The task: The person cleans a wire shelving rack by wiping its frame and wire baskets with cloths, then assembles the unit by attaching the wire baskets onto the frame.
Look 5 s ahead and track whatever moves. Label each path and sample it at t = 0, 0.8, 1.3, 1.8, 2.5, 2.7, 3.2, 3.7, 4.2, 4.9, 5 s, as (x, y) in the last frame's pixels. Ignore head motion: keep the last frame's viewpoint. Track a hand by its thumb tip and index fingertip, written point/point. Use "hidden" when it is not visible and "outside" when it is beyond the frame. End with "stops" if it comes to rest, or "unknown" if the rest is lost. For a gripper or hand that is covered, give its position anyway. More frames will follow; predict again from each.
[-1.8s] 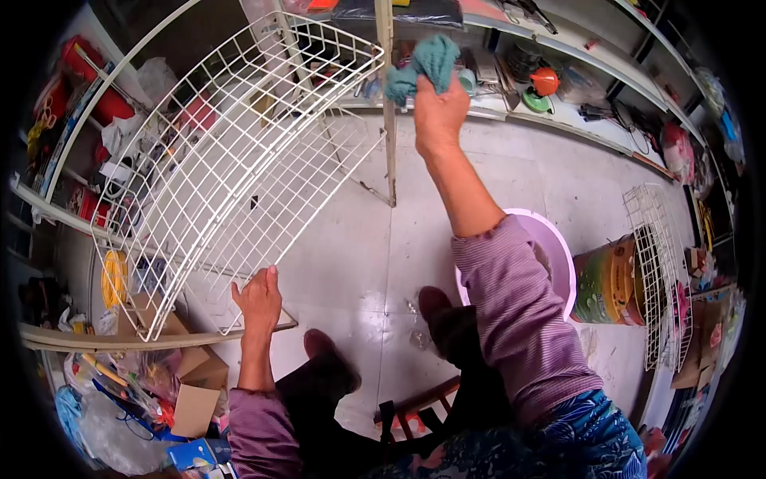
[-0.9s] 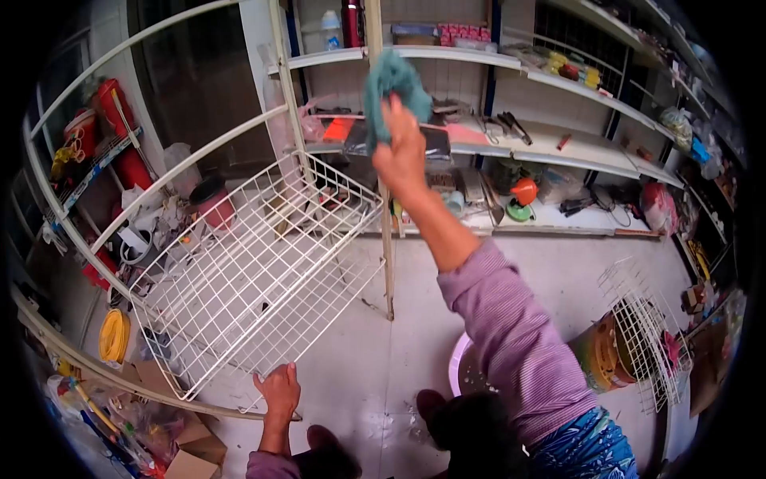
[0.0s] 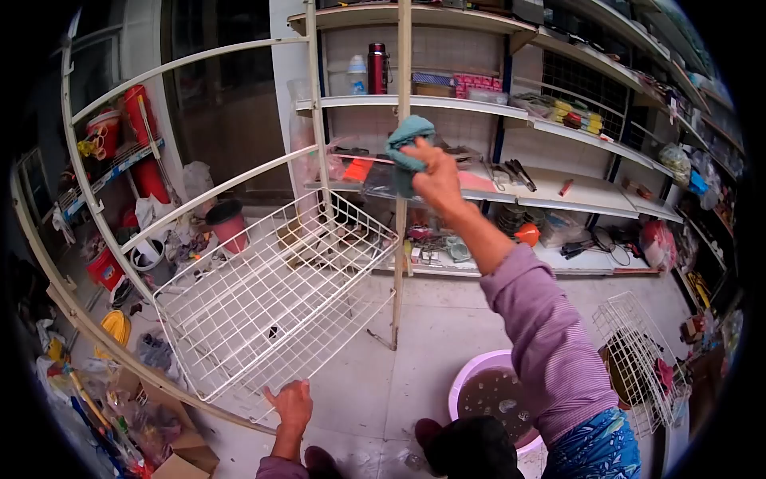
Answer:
teal cloth: (409, 148) (420, 94) (378, 221) (303, 322) (282, 336) (242, 372) (358, 236) (239, 326) (266, 248) (262, 274) (254, 273)
left hand: (303, 383)/(303, 392) (307, 381)/(307, 388) (304, 381)/(303, 391) (304, 381)/(302, 390) (306, 384)/(303, 387) (306, 388)/(294, 386) (263, 348)/(272, 331) (274, 345)/(261, 332) (276, 343)/(265, 332) stops
right hand: (415, 166)/(403, 140) (417, 95)/(420, 88) (409, 222)/(387, 199) (320, 337)/(293, 323) (297, 372)/(276, 342) (272, 409)/(243, 381) (365, 234)/(352, 221) (271, 335)/(240, 333) (269, 262)/(260, 255) (257, 281)/(264, 241) (257, 300)/(254, 258)

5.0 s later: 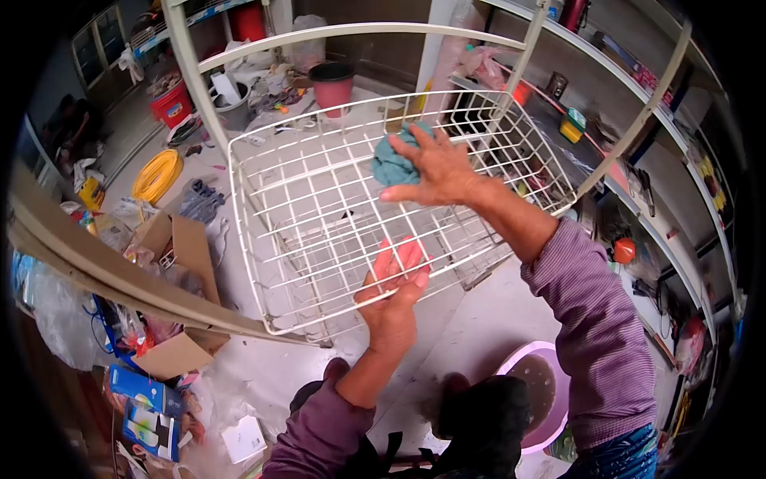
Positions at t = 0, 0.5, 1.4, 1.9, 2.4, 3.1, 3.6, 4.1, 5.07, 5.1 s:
teal cloth: (400, 157) (318, 183) (251, 216) (234, 122) (371, 106) (455, 116) (508, 107) (534, 156) (513, 280) (509, 281)
left hand: (419, 276)/(387, 244) (425, 277)/(395, 235) (420, 277)/(405, 243) (423, 275)/(409, 240) (420, 279)/(391, 249) (414, 279)/(388, 244) (414, 276)/(389, 243) (415, 276)/(387, 243) stops
right hand: (393, 195)/(402, 136) (315, 204)/(313, 187) (244, 191)/(235, 188) (246, 164)/(222, 153) (403, 112)/(387, 92) (443, 148)/(444, 140) (526, 121)/(514, 102) (553, 196)/(549, 191) (551, 288)/(545, 264) (543, 295)/(537, 271)

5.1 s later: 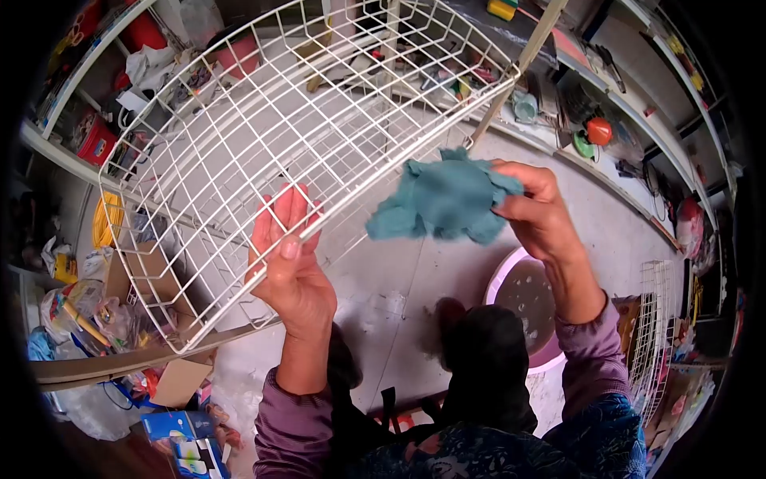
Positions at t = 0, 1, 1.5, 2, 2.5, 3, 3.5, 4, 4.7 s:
teal cloth: (445, 200) (285, 177) (276, 195) (468, 211) (430, 420) (389, 399) (390, 404) (459, 439) outside
dark pink cloth: hidden hidden hidden hidden (666, 388) (666, 388) (659, 360) (699, 363) (511, 455)
left hand: (289, 237)/(264, 200) (304, 239)/(272, 200) (298, 243)/(276, 202) (360, 282)/(350, 254) (391, 397)/(419, 372) (368, 389)/(394, 381) (367, 396)/(386, 390) (431, 440)/(472, 416) (505, 467)/(525, 451)
right hand: (500, 209)/(483, 178) (296, 185)/(292, 180) (305, 220)/(298, 211) (488, 228)/(478, 202) (453, 446)/(453, 424) (669, 370)/(671, 361) (654, 360)/(658, 349) (690, 370)/(687, 360) (665, 363)/(676, 357)

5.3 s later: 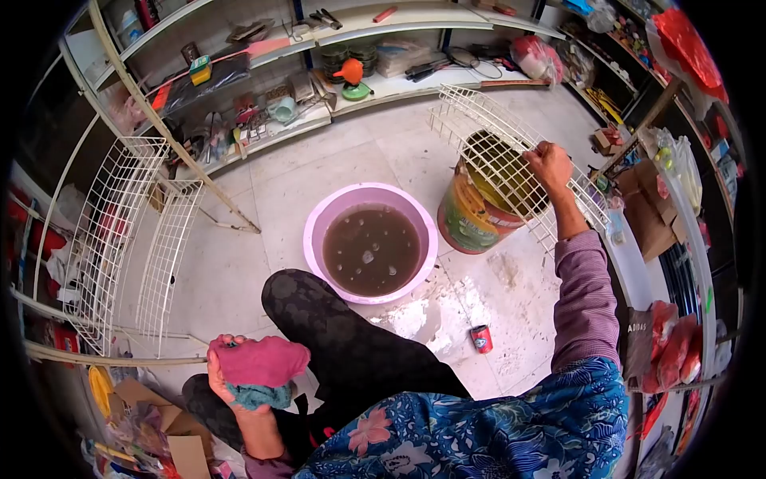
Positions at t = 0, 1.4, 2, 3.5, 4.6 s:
teal cloth: (260, 393) (293, 338) (211, 387) hidden (215, 392)
dark pink cloth: (261, 360) (282, 296) (209, 375) hidden (207, 376)
white wire basket: (517, 162) (231, 254) (219, 338) hidden (215, 349)
left hand: (209, 353)/(224, 342) (216, 312)/(250, 284) (155, 391)/(158, 341) unknown
right hand: (528, 155)/(537, 157) (328, 336)/(338, 308) (278, 413)/(267, 414) (288, 376)/(277, 327) (271, 389)/(242, 399)

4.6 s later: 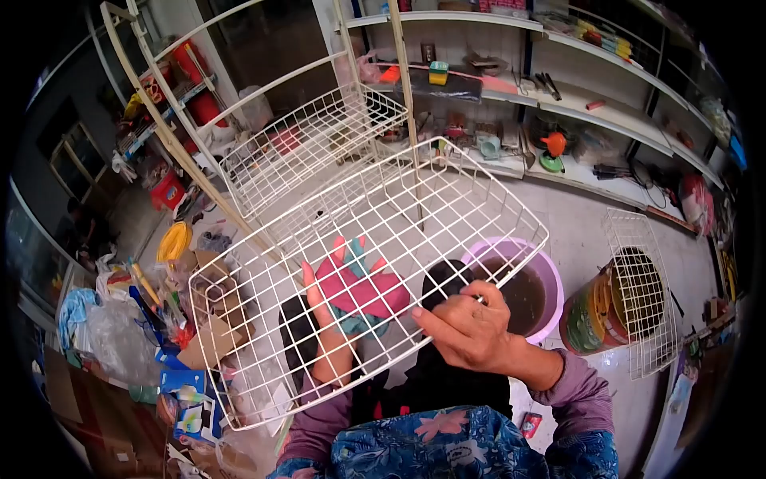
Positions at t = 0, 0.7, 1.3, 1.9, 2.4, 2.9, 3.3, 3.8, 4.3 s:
teal cloth: (357, 307) (368, 277) (367, 172) (328, 55) (302, 40) (284, 40) (277, 25) (280, 36) (283, 62)
dark pink cloth: (361, 291) (374, 253) (371, 139) (338, 31) (312, 22) (297, 18) (280, 3) (287, 17) (285, 46)
white wire basket: (365, 281) (359, 248) (304, 122) (270, 9) (261, 3) outside outside outside (250, 33)
left hand: (301, 266)/(343, 239) (320, 224)/(362, 208) (305, 102)/(366, 98) (271, 35)/(321, 14) (254, 26)/(287, 7) (244, 20)/(278, 1) (222, 2)/outside (229, 15)/outside (240, 42)/(273, 28)
right hand: (440, 323)/(427, 312) (449, 295)/(441, 287) (452, 144)/(449, 123) outside outside outside outside outside (304, 23)/(310, 5)

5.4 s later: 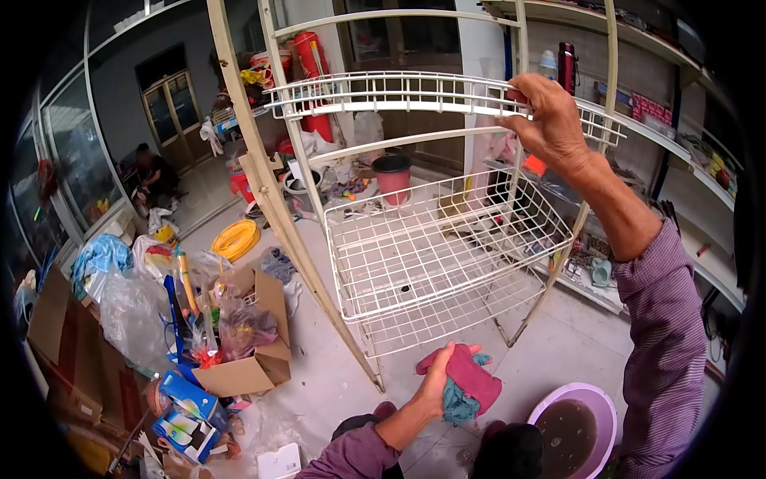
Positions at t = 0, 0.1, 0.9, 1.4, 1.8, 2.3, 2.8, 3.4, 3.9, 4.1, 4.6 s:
white wire basket: (440, 101) (440, 100) (434, 119) (434, 127) (439, 126) (436, 125) (438, 100) (447, 123) (449, 137) (449, 130) (445, 121)
right hand: (511, 117)/(516, 93) (509, 118)/(516, 94) (506, 142)/(514, 117) (506, 151)/(514, 126) (512, 148)/(520, 122) (514, 148)/(520, 117) (520, 127)/(526, 98) (525, 150)/(529, 125) (518, 164)/(522, 141) (521, 158)/(527, 137) (528, 145)/(533, 117)

